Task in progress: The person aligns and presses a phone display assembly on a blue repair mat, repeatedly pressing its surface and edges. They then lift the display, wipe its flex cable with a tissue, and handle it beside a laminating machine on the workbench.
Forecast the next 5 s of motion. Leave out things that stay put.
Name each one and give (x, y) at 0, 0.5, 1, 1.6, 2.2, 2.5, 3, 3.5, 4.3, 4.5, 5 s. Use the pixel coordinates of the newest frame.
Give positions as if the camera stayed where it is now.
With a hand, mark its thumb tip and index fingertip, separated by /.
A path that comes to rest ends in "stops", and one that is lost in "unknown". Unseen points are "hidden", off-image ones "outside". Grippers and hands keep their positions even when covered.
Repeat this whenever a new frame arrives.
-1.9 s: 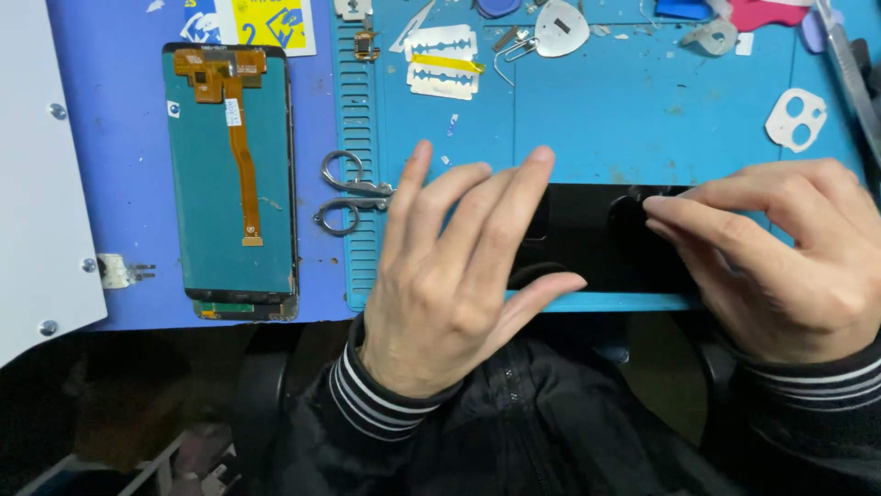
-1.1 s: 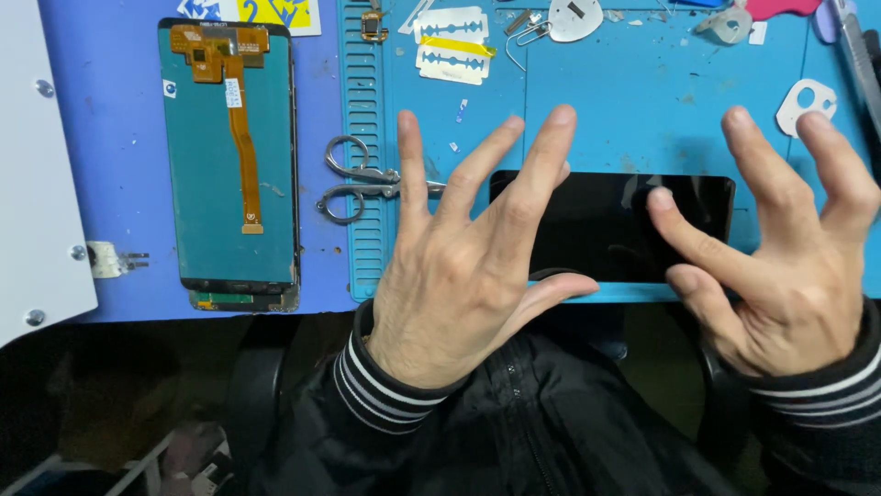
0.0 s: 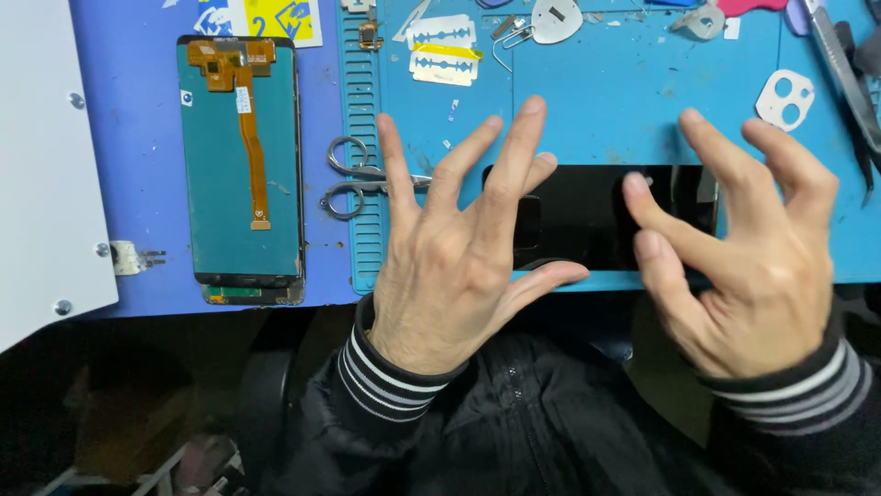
left hand: (593, 270)/(539, 137) (605, 250)/(549, 49) (623, 264)/(560, 79) (622, 260)/(557, 82) (594, 260)/(538, 74) (591, 260)/(538, 82) (598, 271)/(536, 111) (576, 277)/(516, 116) (560, 283)/(491, 142) (559, 284)/(490, 138) (554, 284)/(483, 142)
right hand: (651, 233)/(633, 188) (672, 207)/(667, 165) (652, 191)/(636, 170) (653, 169)/(650, 148) (643, 153)/(639, 128) (641, 156)/(638, 135) (645, 167)/(643, 139) (651, 175)/(645, 155) (590, 185)/(575, 180) (595, 228)/(580, 193) (560, 225)/(550, 177)

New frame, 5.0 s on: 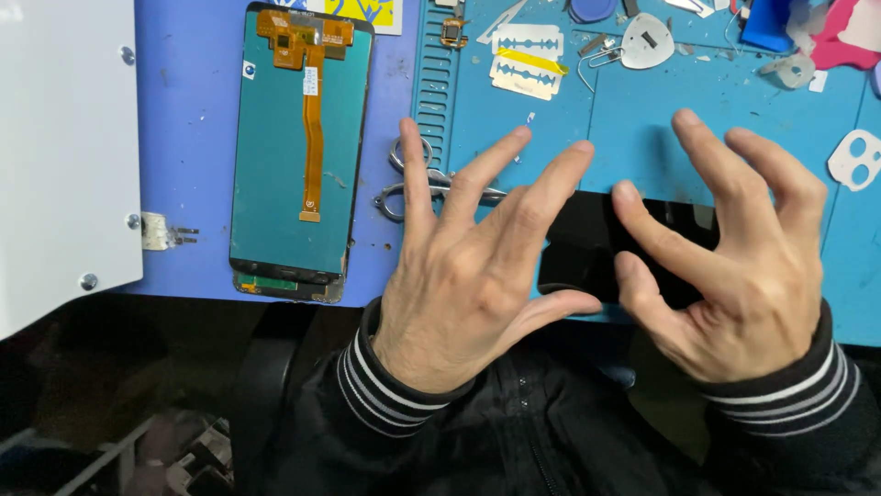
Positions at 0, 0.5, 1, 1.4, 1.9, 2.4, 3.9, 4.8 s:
small strip of tape: (638, 215) (638, 213) (638, 212) (661, 217) hidden hidden hidden hidden
left hand: (604, 309)/(576, 154) (604, 312)/(584, 152) (609, 306)/(576, 152) (615, 305)/(580, 152) (612, 299)/(582, 146) (618, 299)/(584, 151) (599, 306)/(573, 148) (609, 308)/(574, 140)
right hand: (625, 250)/(623, 197) (652, 256)/(641, 218) (674, 244)/(653, 213) (697, 270)/(681, 230) (678, 258)/(670, 225) (638, 236)/(642, 176) (591, 274)/(588, 178) (594, 248)/(598, 182)

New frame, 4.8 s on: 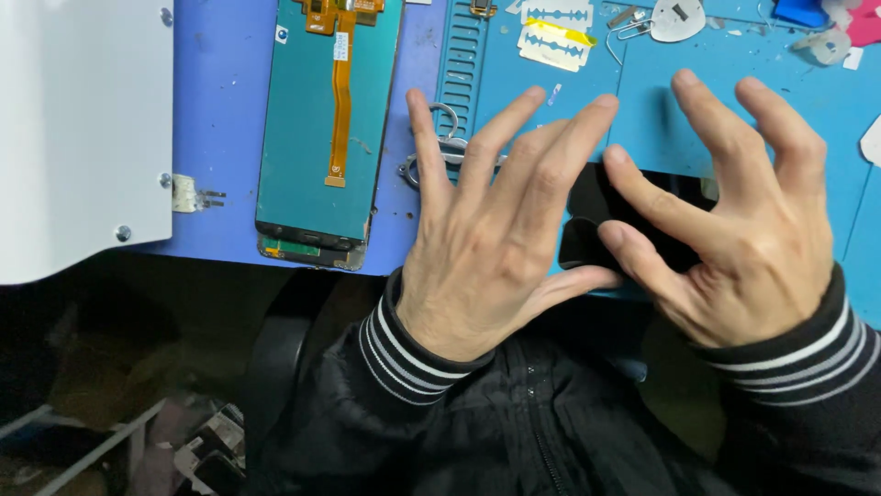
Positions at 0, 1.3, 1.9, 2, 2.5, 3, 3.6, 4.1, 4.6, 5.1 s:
black phone display with silver back and flex cable: (680, 226) (680, 226) (684, 221) (696, 225) (703, 232) (707, 233) (707, 233) (707, 233) (707, 233) (725, 243)
small strip of tape: hidden (626, 203) (611, 207) (612, 207) (617, 205) (623, 204) (615, 203) (609, 203) (778, 206) outside
left hand: (622, 289)/(597, 109) (625, 276)/(610, 117) (627, 273)/(600, 120) (639, 262)/(600, 124) (644, 253)/(596, 120) (625, 274)/(604, 111) (654, 241)/(600, 107) (647, 263)/(607, 107) (677, 270)/(667, 149) (757, 296)/(781, 160)
right hand: (610, 226)/(617, 161) (647, 190)/(644, 192) (640, 273)/(627, 208) (611, 245)/(609, 171) (617, 244)/(614, 182) (612, 268)/(608, 217) (592, 221)/(608, 157) (613, 256)/(622, 211) (675, 203)/(677, 211) outside

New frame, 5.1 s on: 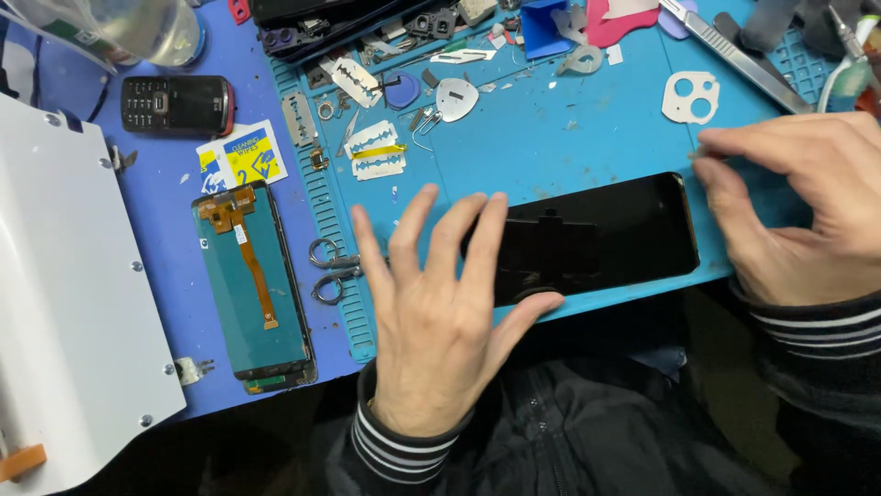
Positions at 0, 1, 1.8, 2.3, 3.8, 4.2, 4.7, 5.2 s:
black phone display with silver back and flex cable: (585, 240) (569, 240) (560, 271) (581, 263) (529, 216) (553, 223) (545, 217) (543, 215)
small strip of tape: (695, 154) hidden hidden hidden hidden hidden hidden (501, 104)
left hand: (563, 292)/(496, 199) (570, 259)/(525, 208) (494, 288)/(476, 272) (451, 300)/(452, 316) (528, 280)/(541, 259) (502, 237)/(493, 233) (500, 233)/(492, 218) (497, 235)/(490, 228)
right hand: (700, 145)/(711, 135) (717, 227)/(699, 214) (695, 287)/(663, 261) (740, 306)/(720, 271) (575, 266)/(554, 247) (575, 114)/(567, 113) (642, 100)/(626, 88) (579, 88)/(558, 74)

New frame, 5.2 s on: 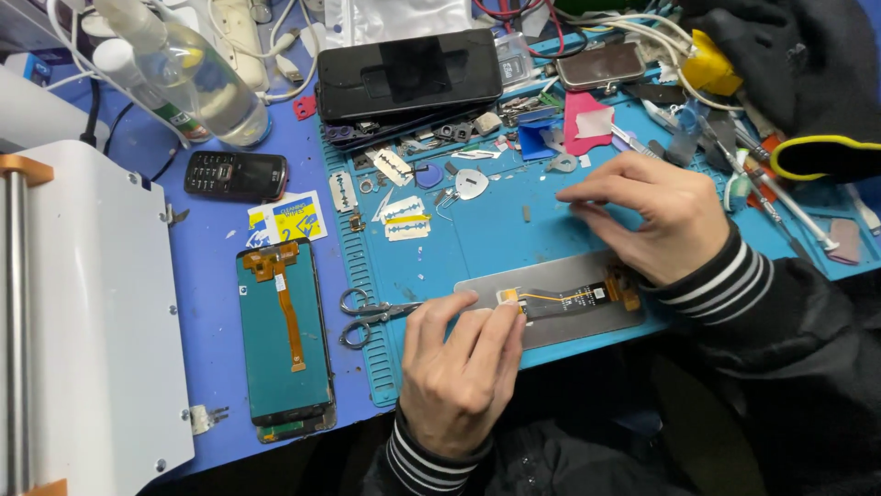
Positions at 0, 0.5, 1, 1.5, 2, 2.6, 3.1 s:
black phone display with silver back and flex cable: (551, 300) (545, 310) (498, 316) stops
white paper towel roll: (38, 117) (38, 117) (38, 117) outside outside (504, 381) (547, 276)
left hand: (517, 315)/(511, 308) (491, 318)/(506, 303) (276, 334)/(241, 297) outside unknown
right hand: (575, 202)/(560, 192) (689, 203)/(667, 209) (657, 211)/(628, 178) (638, 218)/(611, 196) (639, 221)/(622, 205) (584, 364)/(532, 305) (638, 460)/(549, 335)

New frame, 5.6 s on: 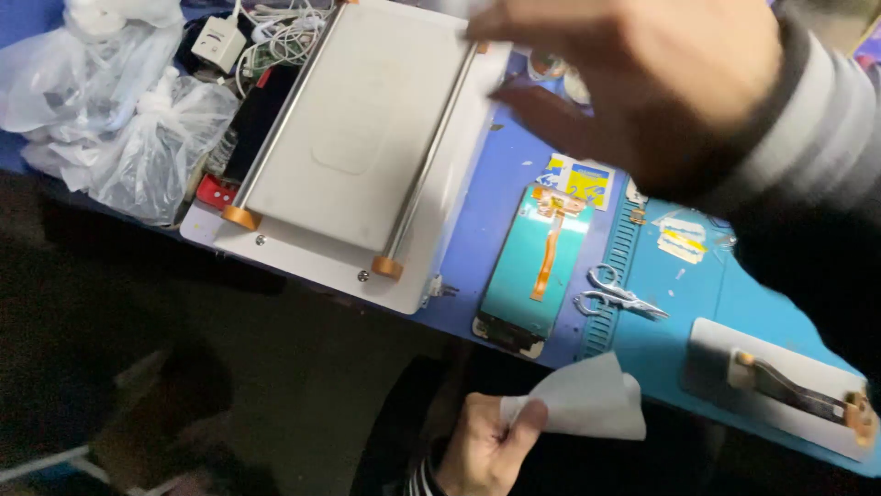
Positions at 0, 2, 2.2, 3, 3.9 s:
white tissue sheet: (581, 400) (545, 426) (540, 423) (508, 471) (525, 449)
clear spray bottle: hidden (766, 45) (854, 464) (567, 488) (679, 90)
left hand: (541, 406)/(511, 444) (516, 436)/(517, 415) (512, 436)/(511, 412) (474, 482)/outside (494, 448)/(497, 431)
right hand: (511, 88)/(478, 42) outside outside/(870, 485) outside outside

